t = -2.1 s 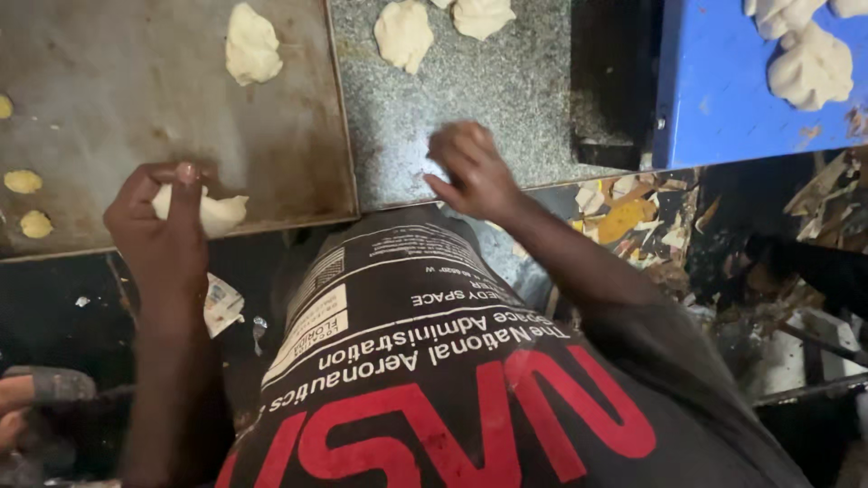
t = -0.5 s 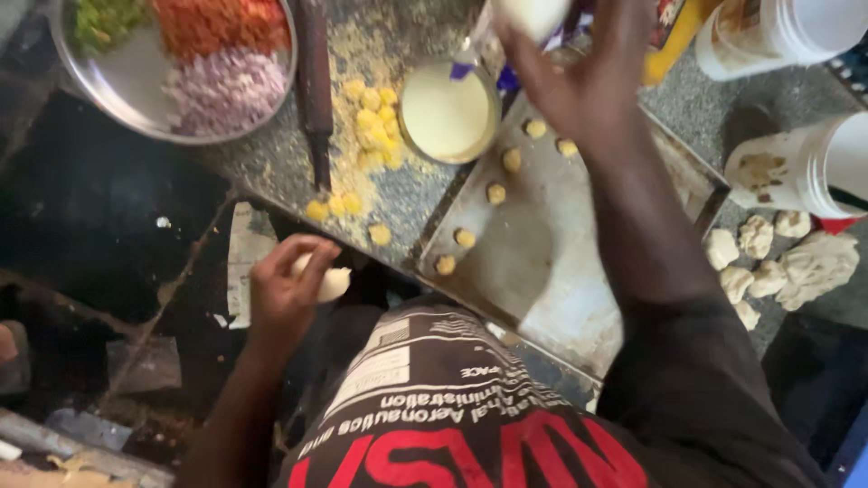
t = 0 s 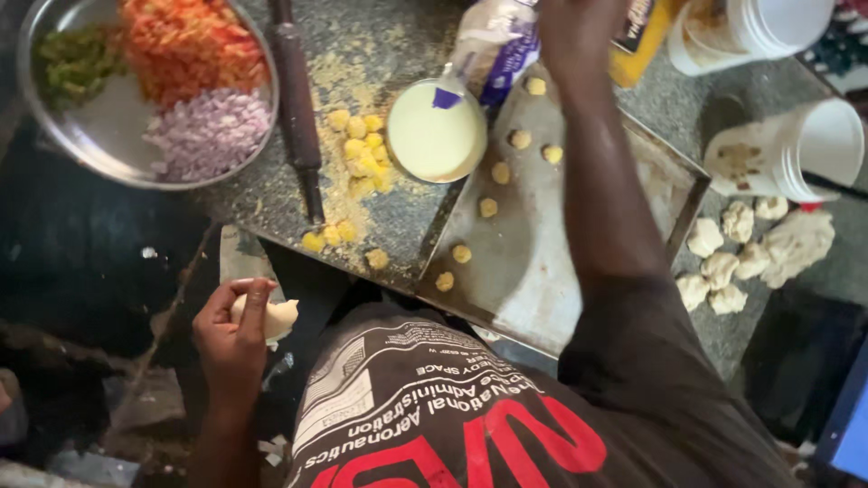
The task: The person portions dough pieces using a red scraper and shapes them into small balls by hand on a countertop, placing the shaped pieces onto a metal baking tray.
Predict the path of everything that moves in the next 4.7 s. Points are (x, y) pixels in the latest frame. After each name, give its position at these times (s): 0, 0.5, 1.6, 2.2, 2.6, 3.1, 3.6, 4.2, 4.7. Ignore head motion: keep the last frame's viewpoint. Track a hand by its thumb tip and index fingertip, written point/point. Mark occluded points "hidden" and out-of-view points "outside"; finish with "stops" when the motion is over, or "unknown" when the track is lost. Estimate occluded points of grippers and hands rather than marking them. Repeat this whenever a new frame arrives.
elongated dough piece: (271, 317) (390, 251) (491, 233) (513, 227) (523, 225) (519, 231) (525, 233) (522, 236) (505, 247)
small dough ball: (692, 290) (692, 290) (693, 287) (692, 297) (692, 304) (691, 312) (716, 280) (703, 294) (692, 305)
left hand: (263, 283)/(269, 285) (387, 211)/(387, 215) (511, 203)/(500, 212) (531, 198)/(520, 207) (541, 197)/(529, 209) (538, 202)/(523, 214) (543, 204)/(528, 213) (544, 206)/(526, 214) (524, 215)/(510, 225)

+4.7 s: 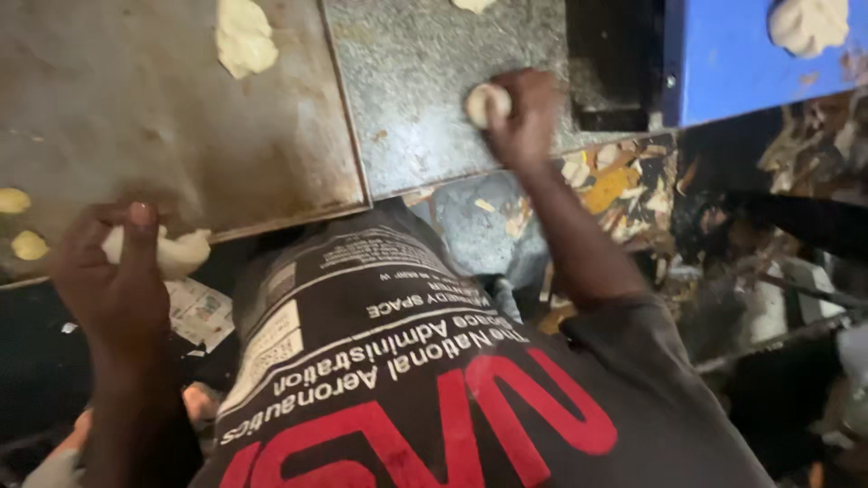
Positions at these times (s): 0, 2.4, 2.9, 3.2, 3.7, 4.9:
elongated dough piece: (168, 252) outside (106, 275) (90, 285) (86, 246) (103, 248)
small dough ball: (473, 4) hidden (518, 2) (481, 133) (453, 114) (385, 175)
left hand: (144, 201)/(155, 219) outside (70, 237)/(78, 246) (77, 238)/(79, 238) (15, 198)/(79, 204) (92, 210)/(112, 215)

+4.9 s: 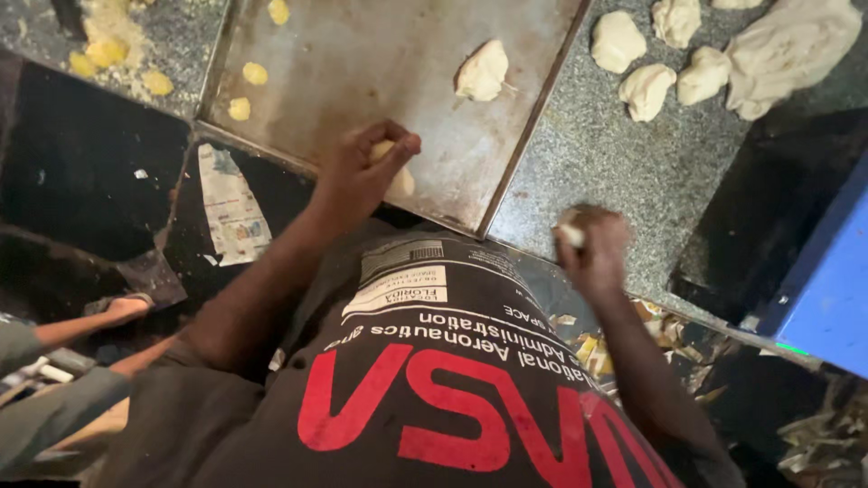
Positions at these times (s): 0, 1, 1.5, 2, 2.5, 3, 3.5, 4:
elongated dough piece: (393, 169) (378, 174) (375, 172) (373, 170) (380, 170) (375, 167) (367, 171) (319, 179)
small dough ball: (572, 232) (638, 179) (610, 167) (638, 185) (561, 184) (571, 211) (600, 215) (623, 182)
left hand: (415, 144)/(410, 152) (399, 137)/(395, 147) (396, 137)/(390, 145) (393, 136)/(388, 147) (399, 138)/(391, 145) (392, 137)/(387, 143) (387, 130)/(385, 142) (321, 147)/(326, 152)
right hand: (559, 220)/(572, 210) (612, 162)/(632, 161) (622, 132)/(632, 141) (683, 134)/(652, 166) (561, 167)/(573, 163) (563, 200)/(577, 195) (592, 192)/(602, 198) (702, 198)/(676, 201)

